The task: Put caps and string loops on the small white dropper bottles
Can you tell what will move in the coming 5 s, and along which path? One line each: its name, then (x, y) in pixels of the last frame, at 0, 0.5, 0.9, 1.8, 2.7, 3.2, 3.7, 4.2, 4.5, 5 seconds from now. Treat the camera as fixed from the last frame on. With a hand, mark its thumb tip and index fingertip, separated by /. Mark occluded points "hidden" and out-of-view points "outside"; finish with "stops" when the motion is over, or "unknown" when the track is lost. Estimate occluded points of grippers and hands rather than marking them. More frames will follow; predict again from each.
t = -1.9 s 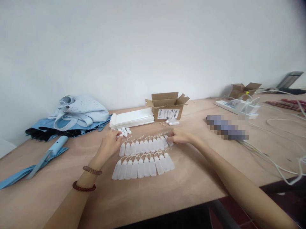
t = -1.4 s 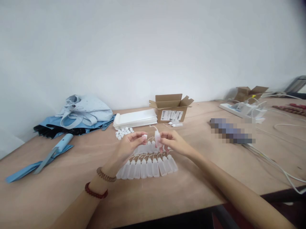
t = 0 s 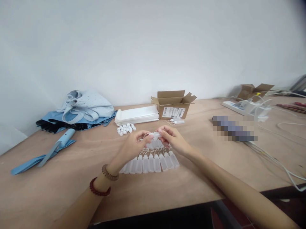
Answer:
small translucent dropper bottle with string: (157, 135) (156, 135) (156, 136) (165, 127) (181, 124) stops
small translucent dropper bottle with string: (169, 140) (169, 140) (169, 140) (169, 140) (169, 140) (169, 140) (169, 140) (169, 140) (169, 140) (165, 130)
small white bottle cap: (152, 135) (152, 137) (152, 137) (159, 127) (176, 124) stops
small white bottle cap: hidden hidden hidden hidden hidden hidden hidden (123, 129) (129, 129) (144, 134)
left hand: (153, 137)/(153, 139) (154, 136)/(155, 143) (153, 139)/(153, 144) (136, 133)/(139, 131) (120, 134)/(122, 131) (121, 135)/(121, 131) (122, 134)/(122, 131) (125, 130)/(123, 127) (131, 131)/(129, 129) (145, 134)/(144, 133)
right hand: (158, 130)/(159, 135) (159, 131)/(158, 136) (158, 132)/(160, 141) (164, 127)/(162, 130) (180, 126)/(178, 123) (180, 125)/(178, 123) (182, 124)/(178, 122) (176, 126)/(175, 127) (170, 137)/(174, 140) (165, 133)/(169, 137)

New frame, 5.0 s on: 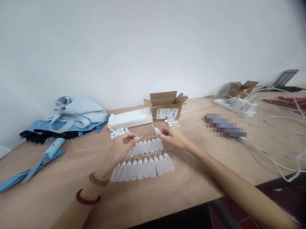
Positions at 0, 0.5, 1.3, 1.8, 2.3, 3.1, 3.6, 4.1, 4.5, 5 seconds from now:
small translucent dropper bottle with string: (159, 132) (149, 143) (149, 142) (149, 141) (149, 143) (148, 141) stops
small white bottle cap: (137, 138) (141, 139) (143, 141) stops
left hand: (139, 138)/(138, 137) (142, 140)/(142, 137) (143, 140)/(144, 141) (143, 140)/(145, 142) (143, 141)/(143, 147) (143, 139)/(143, 150) (142, 138)/(143, 150) (144, 143)/(144, 147) (141, 136)/(143, 148) (143, 139)/(144, 149)
right hand: (159, 136)/(164, 139) (149, 143)/(150, 149) (150, 139)/(153, 149) (150, 138)/(154, 150) (150, 138)/(153, 148) (149, 139)/(150, 146) (151, 137)/(152, 145) (152, 135)/(159, 144) (151, 140)/(149, 137) (151, 139)/(151, 142)

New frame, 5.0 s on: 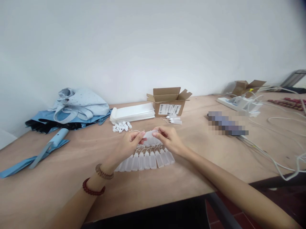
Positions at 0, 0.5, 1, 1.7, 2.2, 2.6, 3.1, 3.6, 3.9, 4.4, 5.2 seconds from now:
small translucent dropper bottle with string: (152, 134) (155, 126) (176, 120) (178, 125) (177, 123) (178, 123) (178, 123) (179, 128) stops
small translucent dropper bottle with string: (170, 156) (170, 156) (170, 156) (170, 156) (170, 156) (170, 156) (170, 156) (170, 156) (171, 156) (174, 155) (164, 125)
small white bottle cap: (145, 135) (150, 127) (172, 120) (173, 125) (173, 123) (173, 123) (173, 123) (174, 129) stops
small white bottle cap: hidden hidden hidden hidden hidden hidden (115, 131) (117, 129) (120, 128) (121, 128) (137, 131)
left hand: (145, 133)/(145, 142) (139, 130)/(139, 139) (113, 131)/(115, 126) (112, 131)/(115, 128) (113, 130)/(116, 129) (114, 131)/(115, 129) (115, 133)/(116, 131) (119, 130)/(118, 128) (121, 129)/(121, 128) (123, 130)/(122, 128) (138, 133)/(137, 128)
right hand: (153, 133)/(153, 136) (160, 125)/(160, 128) (180, 122)/(180, 120) (183, 127)/(181, 124) (179, 126)/(180, 124) (179, 125)/(178, 122) (177, 124)/(178, 121) (170, 145)/(176, 148) (169, 153)/(179, 156) (172, 155)/(180, 160) (163, 129)/(163, 124)

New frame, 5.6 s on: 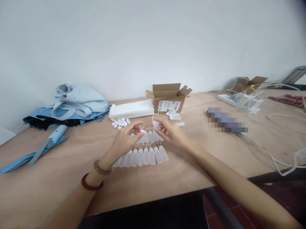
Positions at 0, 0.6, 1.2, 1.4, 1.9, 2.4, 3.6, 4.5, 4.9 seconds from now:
small translucent dropper bottle with string: (157, 126) (150, 132) (150, 132) (151, 132) (153, 133) (152, 134) (150, 132) (153, 130) (175, 118)
small white bottle cap: (142, 131) (142, 128) (143, 129) (144, 130) (146, 131) (146, 132) (144, 132) (148, 130) (170, 119)
left hand: (144, 133)/(144, 124) (144, 130)/(143, 126) (144, 131)/(143, 128) (145, 131)/(145, 129) (145, 131)/(146, 130) (147, 132)/(148, 133) (146, 133)/(145, 139) (147, 133)/(148, 133) (123, 124)/(123, 120)
right hand: (157, 131)/(153, 120) (152, 137)/(146, 129) (153, 133)/(147, 132) (153, 132)/(148, 132) (154, 129)/(152, 129) (154, 129)/(152, 131) (153, 131)/(150, 133) (157, 123)/(161, 132) (176, 118)/(174, 117)

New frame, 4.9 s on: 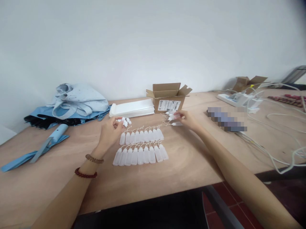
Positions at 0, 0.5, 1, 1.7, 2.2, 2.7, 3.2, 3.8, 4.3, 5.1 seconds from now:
small translucent dropper bottle with string: (160, 134) (160, 134) (160, 134) (160, 134) (160, 134) (160, 134) (160, 133) (148, 132) (150, 131) (151, 131)
small white bottle cap: hidden hidden hidden (119, 128) (116, 124) (128, 123) (132, 126) (142, 128) (144, 130) (144, 131)
left hand: (123, 123)/(123, 119) (114, 122)/(115, 121) (118, 126)/(118, 125) (120, 130)/(118, 131) (119, 126)/(116, 125) (130, 125)/(129, 122) (135, 127)/(133, 125) (142, 129)/(143, 125) (145, 131)/(146, 129) (146, 131)/(145, 139)
right hand: (176, 117)/(174, 116) (177, 121)/(177, 118) (176, 123)/(174, 122) (177, 124)/(176, 120) (176, 121)/(176, 119) (161, 132)/(164, 135) (160, 133)/(166, 136) (150, 135)/(150, 138) (152, 125)/(152, 129) (153, 125)/(153, 129)

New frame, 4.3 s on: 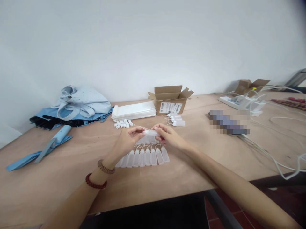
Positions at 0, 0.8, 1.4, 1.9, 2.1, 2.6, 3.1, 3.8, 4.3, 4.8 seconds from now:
small translucent dropper bottle with string: (152, 133) (153, 133) (151, 132) (153, 133) (152, 133) (153, 133) (153, 132) (169, 115) (177, 112) (178, 112)
small white bottle cap: (146, 132) (146, 133) (146, 133) (148, 134) (147, 134) (148, 134) (149, 134) (164, 116) (172, 113) (174, 113)
left hand: (147, 133)/(148, 131) (148, 133)/(147, 141) (148, 133)/(149, 138) (149, 133)/(149, 141) (150, 136)/(149, 137) (150, 136)/(151, 140) (149, 133)/(149, 143) (129, 125)/(129, 128) (117, 128)/(119, 124) (117, 126)/(118, 126)
right hand: (154, 127)/(154, 131) (155, 127)/(155, 131) (154, 130)/(152, 134) (155, 130)/(152, 133) (154, 131)/(152, 134) (155, 129)/(157, 138) (155, 128)/(159, 137) (171, 116)/(169, 116) (176, 113)/(174, 111) (179, 111)/(177, 111)

